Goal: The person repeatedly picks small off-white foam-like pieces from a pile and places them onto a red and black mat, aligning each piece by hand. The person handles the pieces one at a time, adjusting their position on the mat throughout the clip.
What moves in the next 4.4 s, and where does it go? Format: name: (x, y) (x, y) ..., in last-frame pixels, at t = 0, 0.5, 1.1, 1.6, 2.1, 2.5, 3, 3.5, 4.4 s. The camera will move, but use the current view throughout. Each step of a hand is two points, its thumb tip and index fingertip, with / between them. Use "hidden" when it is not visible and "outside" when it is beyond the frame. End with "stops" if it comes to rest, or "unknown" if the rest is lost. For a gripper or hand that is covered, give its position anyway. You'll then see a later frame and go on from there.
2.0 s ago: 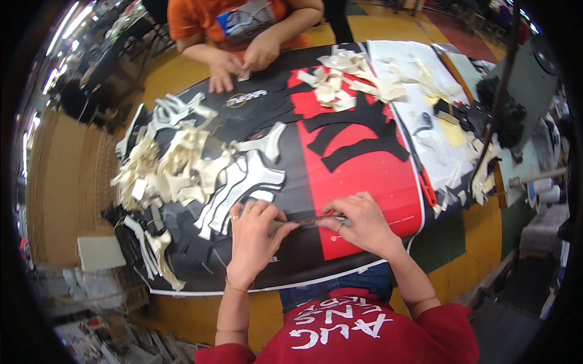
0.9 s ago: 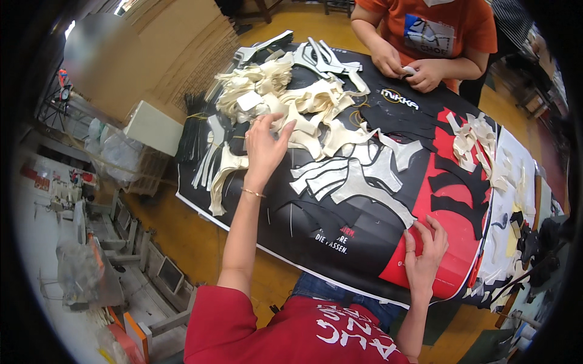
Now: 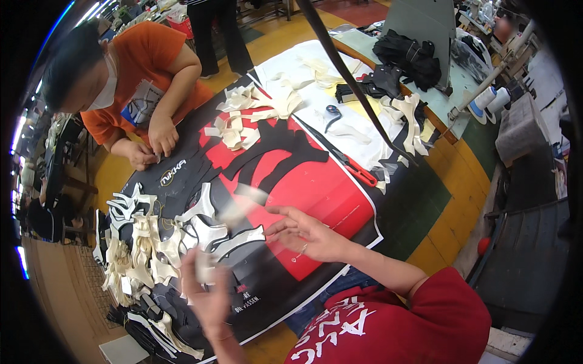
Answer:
cream Y-shaped foam piece: (228, 218) (310, 198) (350, 128) (344, 125) stops
off-white Y-shaped adhesive piece: (409, 111) (409, 111) (406, 109) (369, 153) (340, 174) (334, 178) (327, 196) (281, 244) (304, 218)
cream Y-shaped foam piece: hidden hidden hidden hidden (369, 168) (368, 172) (360, 150) (384, 123) hidden
left hand: (213, 268)/(191, 250) (310, 212)/(303, 186) (353, 138)/(343, 113) (340, 151)/(342, 151) (337, 192)/(343, 187) (337, 194)/(339, 192) (316, 206)/(318, 206) (296, 258)/(291, 255) (322, 232)/(322, 231)
right hand: (279, 236)/(267, 216) (388, 192)/(384, 191) (408, 112)/(412, 108) (388, 153)/(379, 146) (356, 198)/(356, 181) (348, 194)/(343, 184) (371, 135)/(374, 132) (376, 125)/(379, 111) (334, 223)/(324, 221)

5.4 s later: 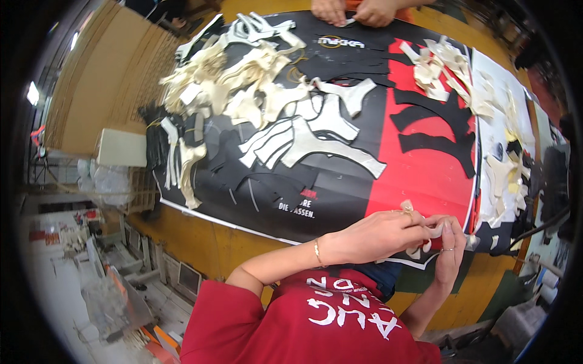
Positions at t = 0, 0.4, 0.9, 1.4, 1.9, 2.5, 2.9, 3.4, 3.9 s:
off-white Y-shaped adhesive piece: (424, 231) (432, 230) (379, 213) (397, 215) (420, 217) (454, 221) (485, 249) (436, 235) (409, 202)
black Y-shaped fabric piece: (221, 150) (221, 150) (221, 150) (221, 150) (228, 147) (169, 169) (427, 227) (410, 196) (408, 180)
left hand: (415, 244)/(426, 235) (408, 259)/(416, 257) (372, 199)/(375, 183) (316, 172)/(309, 161) (238, 150)/(231, 142) (130, 173)/(127, 170) (411, 197)/(415, 189) (372, 227)/(382, 211) (373, 236)/(382, 218)
right hand: (446, 223)/(431, 224) (461, 202)/(453, 210) (530, 181)/(542, 181) (396, 216)/(396, 213) (418, 220)/(417, 221) (452, 222)/(448, 214) (490, 248)/(489, 242) (439, 234)/(441, 233) (406, 201)/(410, 197)

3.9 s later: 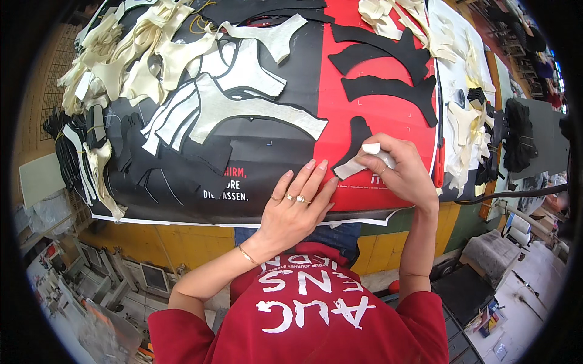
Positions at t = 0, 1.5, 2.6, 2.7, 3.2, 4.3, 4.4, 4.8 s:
off-white Y-shaped adhesive piece: (363, 160) (361, 160) (364, 158) (364, 158) (363, 153) (365, 149) (366, 146) (359, 151)
left hand: (324, 202)/(331, 181) (488, 321)/(477, 317) (337, 220)/(350, 188) (337, 220)/(349, 188) (333, 220)/(345, 190) (343, 158)/(355, 140) (343, 160)/(355, 140) (477, 282)/(488, 265)
right hand: (359, 159)/(362, 154) (358, 158)/(361, 152) (359, 158)/(366, 149) (359, 158)/(367, 148) (362, 156)/(375, 141) (360, 158)/(366, 125) (361, 159)/(364, 124) (357, 159)/(357, 125)

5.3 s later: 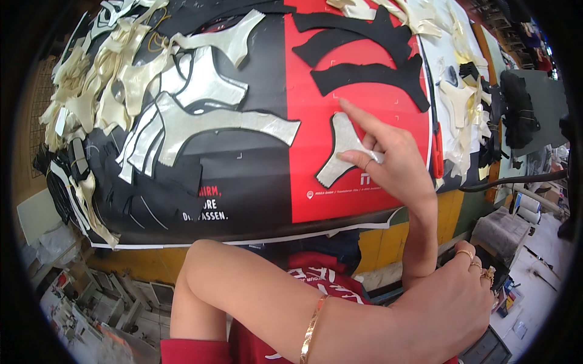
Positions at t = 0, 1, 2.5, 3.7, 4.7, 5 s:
off-white Y-shaped adhesive piece: (347, 147) (338, 155) (356, 89) (362, 202) (346, 168) (345, 167)
black Y-shaped fabric piece: (334, 141) (361, 152) (341, 154) (335, 141) stops
left hand: (459, 315)/(472, 301) (339, 206)/(347, 146) (358, 224)/(352, 169) (340, 213)/(341, 193) (308, 205)/(313, 187) (309, 207)/(319, 187)
right hand: (347, 157)/(344, 110) (371, 168)/(377, 129) (371, 78)/(372, 38) (377, 198)/(369, 190) (342, 170)/(344, 163) (340, 169)/(342, 162)

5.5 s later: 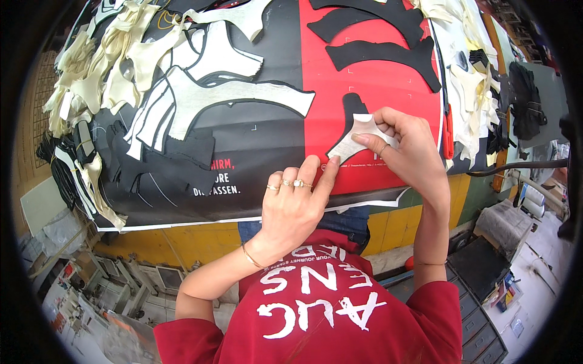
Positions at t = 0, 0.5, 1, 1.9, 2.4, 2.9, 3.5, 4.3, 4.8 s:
off-white Y-shaped adhesive piece: (361, 136) (359, 134) (361, 127) (345, 122) (351, 124) (347, 126) (326, 153) (335, 146) (342, 142)
black Y-shaped fabric piece: (353, 109) (353, 109) (353, 109) (378, 111) (381, 110) (379, 118) (353, 135) (357, 133) (360, 131)
left hand: (319, 181)/(332, 159) (317, 183)/(330, 159) (327, 160)/(348, 135) (315, 135)/(322, 94) (351, 169)/(353, 114) (347, 171)/(355, 121) (330, 211)/(320, 154) (353, 201)/(357, 145) (358, 203)/(354, 145)
right hand: (359, 139)/(368, 127) (358, 137)/(369, 126) (357, 131)/(376, 101) (370, 132)/(392, 129) (380, 118)/(396, 123) (375, 112)/(395, 111) (387, 140)/(397, 119) (388, 127)/(408, 114) (381, 126)/(407, 111)

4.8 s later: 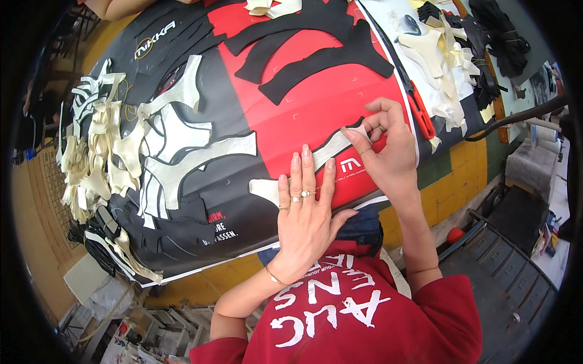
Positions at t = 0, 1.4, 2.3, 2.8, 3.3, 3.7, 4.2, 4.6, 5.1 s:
cream Y-shaped foam piece: (425, 45) (425, 45) (425, 45) (425, 45) (425, 45) (425, 45) (425, 45) (425, 45) (446, 31)
off-white Y-shaped adhesive piece: (314, 162) (320, 170) (220, 178) (169, 168) stops
black Y-shaped fabric piece: (321, 150) (322, 172) (221, 182) (172, 173) stops
black Y-shaped fabric piece: (184, 218) (184, 218) (184, 218) (175, 223) (159, 231) (141, 291) (315, 157) (306, 152) (298, 156)
left hand: (352, 212)/(328, 161) (344, 207)/(300, 151) outside outside (148, 328)/(139, 328) (138, 325)/(118, 322) (325, 214)/(307, 168) (317, 209)/(301, 171) (387, 174)/(390, 145)
right hand: (346, 133)/(368, 108) (338, 158)/(350, 111) (237, 191)/(241, 173) (190, 225)/(184, 208) (183, 233)/(177, 225) (176, 266)/(167, 261) (382, 125)/(388, 115) (417, 67)/(432, 46) (450, 43)/(449, 42)

